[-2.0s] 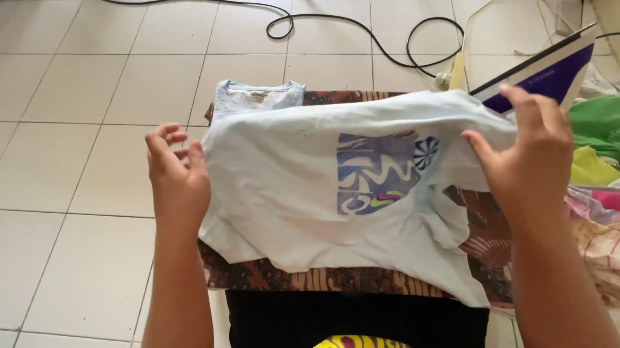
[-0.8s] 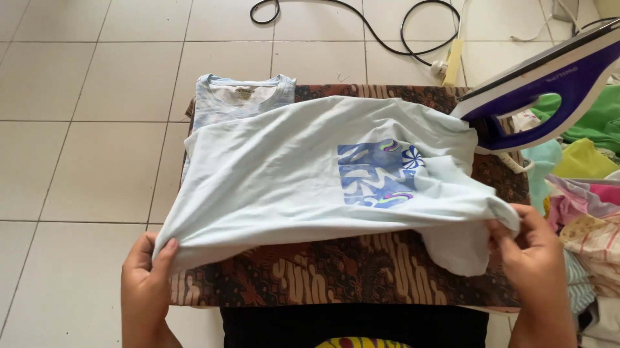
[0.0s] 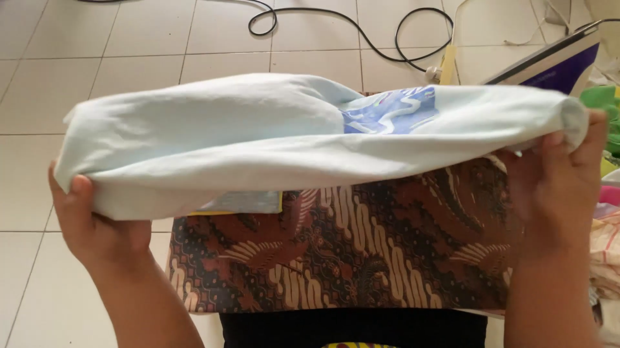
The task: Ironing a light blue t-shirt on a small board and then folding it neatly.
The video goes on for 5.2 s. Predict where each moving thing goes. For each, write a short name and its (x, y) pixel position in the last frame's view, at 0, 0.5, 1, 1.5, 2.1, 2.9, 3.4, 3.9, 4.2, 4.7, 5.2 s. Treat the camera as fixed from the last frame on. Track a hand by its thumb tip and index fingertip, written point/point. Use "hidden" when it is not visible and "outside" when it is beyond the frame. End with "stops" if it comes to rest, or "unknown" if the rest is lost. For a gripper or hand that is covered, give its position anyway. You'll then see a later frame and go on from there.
light blue t-shirt with blue print: (310, 135) (308, 176) (301, 171) (304, 174) (300, 173) (293, 170) (293, 146) (294, 163) (300, 165) stops
left hand: (85, 183)/(87, 157) (162, 208)/(140, 202) (400, 271)/(395, 233) (346, 253)/(352, 242) (370, 274)/(355, 244) (298, 251)/(290, 195) (323, 182)/(325, 130) (328, 234)/(328, 207) (325, 229)/(328, 205) (330, 227)/(328, 203) (326, 245)/(323, 217)
right hand: (544, 139)/(560, 118) (440, 243)/(473, 188) (452, 230)/(464, 198) (438, 250)/(433, 229) (465, 244)/(440, 203) (415, 225)/(395, 195) (467, 112)/(436, 78) (440, 215)/(423, 194) (456, 213)/(444, 178) (374, 258)/(377, 239) (385, 288)/(385, 272)

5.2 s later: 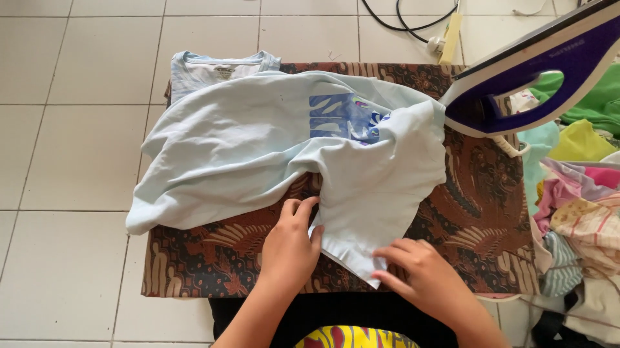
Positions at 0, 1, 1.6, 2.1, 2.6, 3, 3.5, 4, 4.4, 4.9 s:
purple and white iron: (535, 73) (526, 64) (406, 224) (400, 235) (396, 242) (398, 250) (399, 241) (418, 237) (412, 233) (399, 242)
left hand: (319, 228)/(317, 198) (328, 235)/(315, 202) (315, 238)/(303, 223) (310, 238)/(302, 226) (294, 233)/(287, 212) (293, 233)/(287, 212) (294, 233)/(289, 212) (312, 236)/(303, 235) (308, 247)/(298, 250) (299, 241)/(295, 231)
right hand: (378, 272)/(378, 255) (558, 94)/(565, 80) (422, 233)/(427, 205) (415, 243)/(414, 216) (406, 257)/(402, 228) (400, 268)/(397, 242) (395, 255)/(401, 229) (420, 241)/(431, 216) (409, 245)/(415, 219) (400, 254)/(403, 226)

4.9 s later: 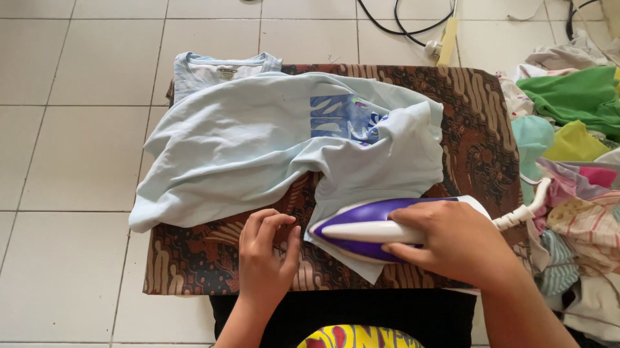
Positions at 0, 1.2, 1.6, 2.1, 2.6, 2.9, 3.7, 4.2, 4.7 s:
light blue t-shirt with blue print: (293, 147) (297, 150) (297, 152) (303, 159) (321, 168) (331, 210) (317, 189) (390, 265) (333, 237)
purple and white iron: (392, 229) (546, 62) (536, 63) stops
left hand: (297, 233)/(292, 224) (380, 262)/(375, 258) (386, 245)/(383, 240) (352, 238)/(347, 208) (200, 220)/(196, 210) (190, 272)/(172, 248) (209, 246)/(197, 207) (198, 269)/(209, 257) (188, 213)/(201, 215)
right hand: (395, 245)/(398, 219) (532, 111)/(538, 101) (462, 202)/(471, 165) (437, 242)/(429, 214) (485, 256)/(484, 234) (536, 299)/(521, 285) (433, 222)/(431, 199) unknown

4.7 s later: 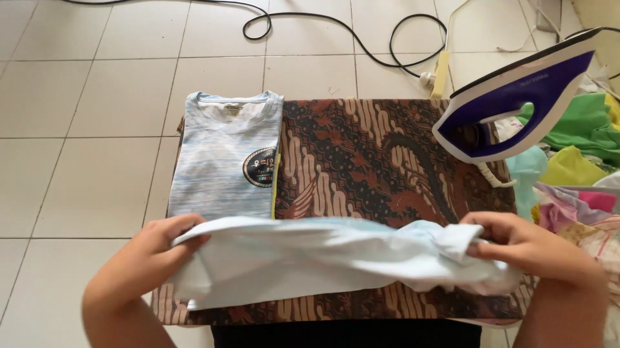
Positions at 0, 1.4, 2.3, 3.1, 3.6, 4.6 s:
light blue t-shirt with blue print: (334, 259) (323, 202) (331, 188) (327, 191) (329, 184) (322, 208)
left hand: (195, 236)/(207, 238) (182, 280)/(171, 264) (151, 184)/(169, 176) (193, 220)/(177, 221) (127, 217)/(129, 213) (141, 256)/(138, 245)
right hand: (473, 241)/(458, 229) (523, 284)/(513, 276) (527, 178)/(500, 166) (495, 245)/(491, 243) (540, 233)/(533, 227) (514, 245)/(514, 242)

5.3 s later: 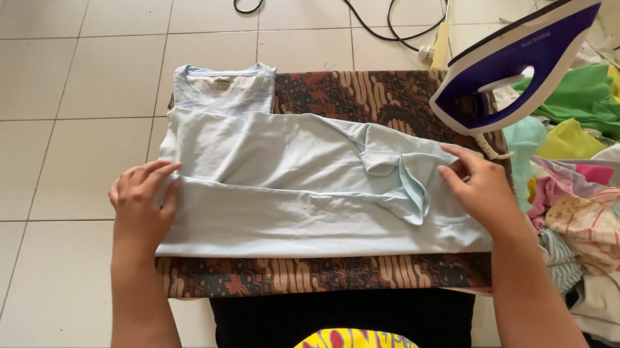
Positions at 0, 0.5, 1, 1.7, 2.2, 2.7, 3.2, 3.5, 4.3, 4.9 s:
left hand: (175, 186)/(176, 168) (168, 189)/(169, 184) (372, 232)/(374, 233) (146, 236)/(129, 252) (138, 254)/(134, 267) (402, 193)/(378, 186) (409, 166)/(397, 157) (370, 224)/(371, 220) (362, 190)/(343, 196) (357, 184)/(350, 167)
right hand: (446, 173)/(447, 151) (459, 155)/(459, 150) (451, 173)/(458, 168) (489, 238)/(488, 231) (502, 236)/(506, 238) (491, 238)/(499, 235) (492, 240)/(496, 233) (495, 244)/(496, 233) (480, 249)/(473, 236) (482, 249)/(472, 237)

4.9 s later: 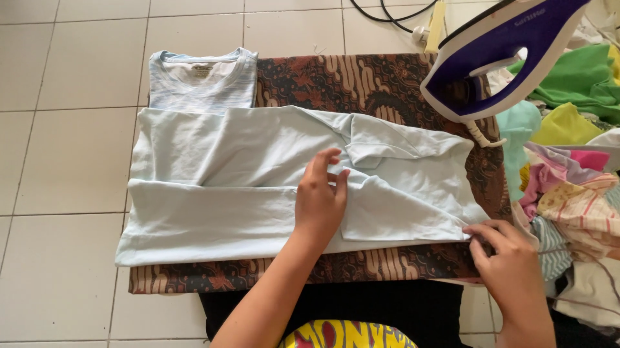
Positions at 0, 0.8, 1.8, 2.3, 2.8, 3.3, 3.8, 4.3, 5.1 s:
light blue t-shirt with blue print: (295, 186) (297, 186) (303, 188) (306, 190) (311, 210) (313, 208) (305, 203) (307, 207) (301, 229)
left hand: (348, 178)/(340, 160) (356, 237)/(351, 231) (295, 227)/(286, 194) (147, 248)/(130, 253) (145, 263)/(126, 259) (161, 152)/(156, 136) (141, 146)/(136, 143) (142, 146)/(139, 141) (111, 237)/(114, 227)
right hand: (476, 244)/(467, 231) (478, 242)/(471, 231) (494, 248)/(492, 231) (481, 238)/(498, 234) (502, 255)/(520, 250) (431, 174)/(429, 149) (460, 128)/(460, 120) (379, 171)/(395, 160) (465, 241)/(464, 208)

